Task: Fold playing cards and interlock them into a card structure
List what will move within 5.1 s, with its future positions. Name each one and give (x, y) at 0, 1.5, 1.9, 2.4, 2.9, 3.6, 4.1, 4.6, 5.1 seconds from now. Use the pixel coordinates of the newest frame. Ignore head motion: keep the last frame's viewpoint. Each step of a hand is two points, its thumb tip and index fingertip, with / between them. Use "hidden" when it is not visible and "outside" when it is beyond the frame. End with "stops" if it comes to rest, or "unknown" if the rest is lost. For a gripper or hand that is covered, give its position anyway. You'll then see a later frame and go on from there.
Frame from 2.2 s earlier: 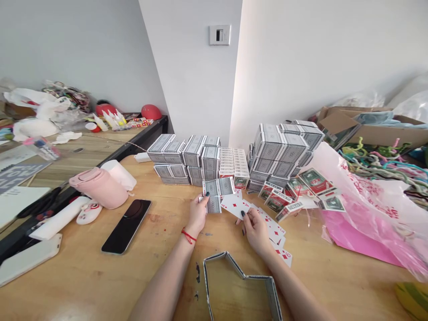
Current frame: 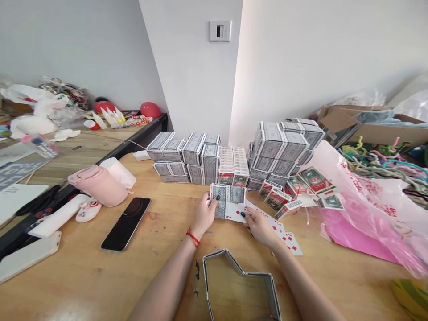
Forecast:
interlocked playing card panel: (225, 196) (234, 201) (231, 199) (234, 201) (234, 202) (231, 196) (228, 195) (227, 192) (235, 199)
left hand: (219, 198)/(218, 197) (225, 204)/(226, 201) (223, 201)/(223, 200) (225, 203)/(225, 201) (228, 206)/(227, 200) (229, 206)/(226, 196) (235, 211)/(227, 195) (231, 207)/(225, 196) (236, 212)/(232, 200)
right hand: (242, 213)/(242, 218) (239, 217)/(236, 220) (238, 215)/(238, 224) (239, 217)/(240, 228) (239, 217)/(240, 228) (239, 217)/(236, 215) (234, 224)/(232, 203) (237, 219)/(232, 206) (237, 215)/(229, 219)

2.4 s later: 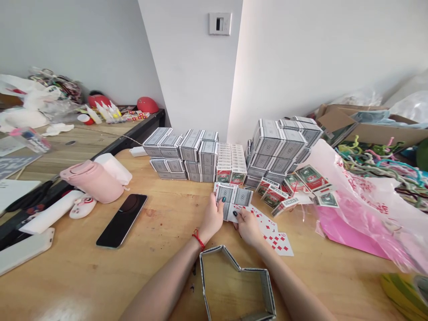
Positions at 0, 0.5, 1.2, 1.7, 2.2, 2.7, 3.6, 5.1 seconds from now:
interlocked playing card panel: (231, 199) (232, 199) (229, 193) (226, 193) (225, 190) (233, 196) (234, 197) (222, 190)
red diamond playing card: (236, 213) (236, 213) (236, 206) (232, 206) (229, 209) (232, 213) (232, 212) (225, 203)
left hand: (222, 200)/(223, 198) (225, 203)/(224, 197) (227, 203)/(223, 193) (232, 208)/(224, 192) (228, 205)/(223, 193) (233, 209)/(229, 198) (236, 211)/(230, 200) (220, 195)/(219, 190)
right hand: (236, 215)/(237, 225) (236, 215)/(237, 225) (236, 214)/(233, 212) (231, 221)/(229, 201) (234, 216)/(229, 204) (235, 213)/(226, 217) (227, 215)/(226, 220) (247, 209)/(246, 205)

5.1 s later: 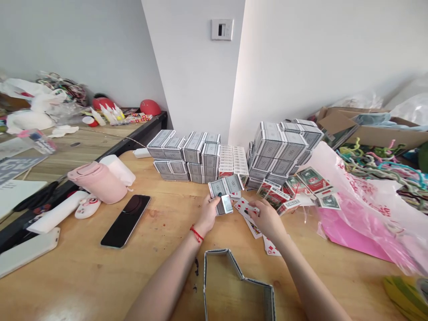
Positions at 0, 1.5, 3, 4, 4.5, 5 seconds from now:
interlocked playing card panel: (224, 191) (229, 204) (233, 213) stops
right hand: (248, 210)/(248, 206) (253, 204)/(250, 205) (259, 204)/(253, 199) (249, 205)/(251, 215) (248, 205)/(252, 217) (245, 205)/(245, 218)

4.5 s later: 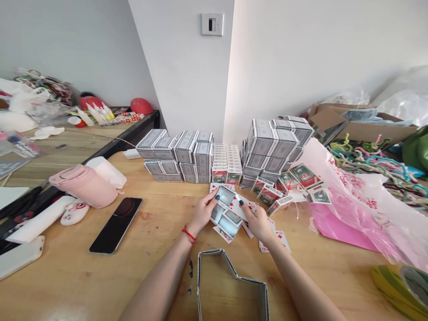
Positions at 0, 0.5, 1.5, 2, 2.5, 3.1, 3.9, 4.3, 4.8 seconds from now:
left hand: (218, 200)/(219, 188) (218, 201)/(219, 190) (219, 201)/(220, 191) (220, 201)/(221, 192) (218, 200)/(217, 198) (219, 200)/(219, 200) (219, 200)/(219, 201) (219, 199)/(219, 201) (213, 202)/(214, 196)
right hand: (241, 204)/(246, 215) (239, 204)/(239, 217) (239, 207)/(245, 220) (239, 208)/(244, 220) (238, 211)/(244, 221) (236, 212)/(243, 222) (237, 213)/(244, 223) (237, 211)/(244, 222) (245, 206)/(237, 203)

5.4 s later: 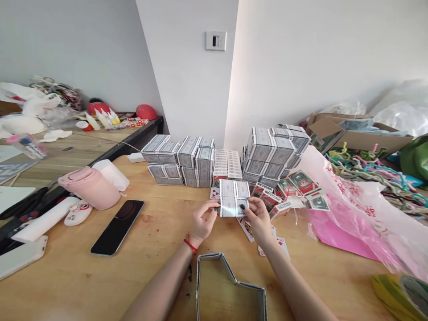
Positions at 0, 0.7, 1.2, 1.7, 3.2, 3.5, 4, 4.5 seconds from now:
interlocked playing card panel: (234, 198) (234, 203) (235, 205) (234, 206) (233, 204) (233, 203) (234, 201) (234, 221)
left hand: (216, 210)/(220, 208) (222, 209)/(224, 206) (221, 208)/(225, 206) (221, 209)/(225, 209) (220, 207)/(223, 209) (222, 203)/(226, 204) (226, 207)/(228, 201) (220, 209)/(227, 210)
right hand: (245, 206)/(249, 201) (241, 211)/(240, 214) (241, 214)/(243, 223) (238, 215)/(241, 223) (239, 212)/(239, 219) (237, 212)/(238, 220) (238, 212)/(238, 219) (247, 208)/(238, 205)

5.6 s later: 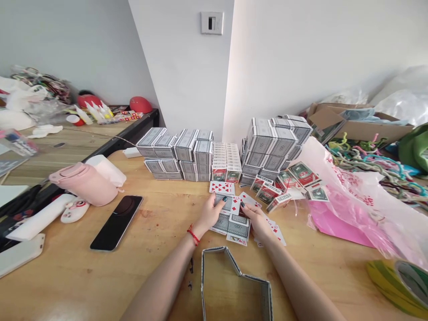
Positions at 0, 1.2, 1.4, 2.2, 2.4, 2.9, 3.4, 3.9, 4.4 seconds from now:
interlocked playing card panel: (230, 218) (228, 223) (228, 223) (227, 226) (227, 227) (229, 223) (225, 210) (217, 211) (215, 206)
red diamond playing card: (236, 205) (230, 206) (230, 206) (232, 209) (232, 209) (232, 207) (224, 198) (216, 198) hidden
red-suited playing card: (249, 202) (249, 202) (249, 202) (249, 202) (249, 202) (249, 202) (239, 201) (243, 205) (243, 213)
left hand: (225, 201)/(226, 198) (225, 201)/(227, 200) (234, 217)/(229, 201) (233, 218)/(232, 204) (233, 218)/(232, 206) (233, 216)/(231, 202) (221, 200)/(220, 193) (215, 197)/(216, 192) (204, 190)/(205, 183)
right hand: (242, 205)/(239, 216) (227, 209)/(234, 215) (227, 210)/(236, 216) (230, 208)/(236, 215) (231, 207)/(236, 216) (232, 203)/(237, 216) (244, 203)/(243, 200) (240, 208)/(243, 197) (248, 204)/(245, 196)

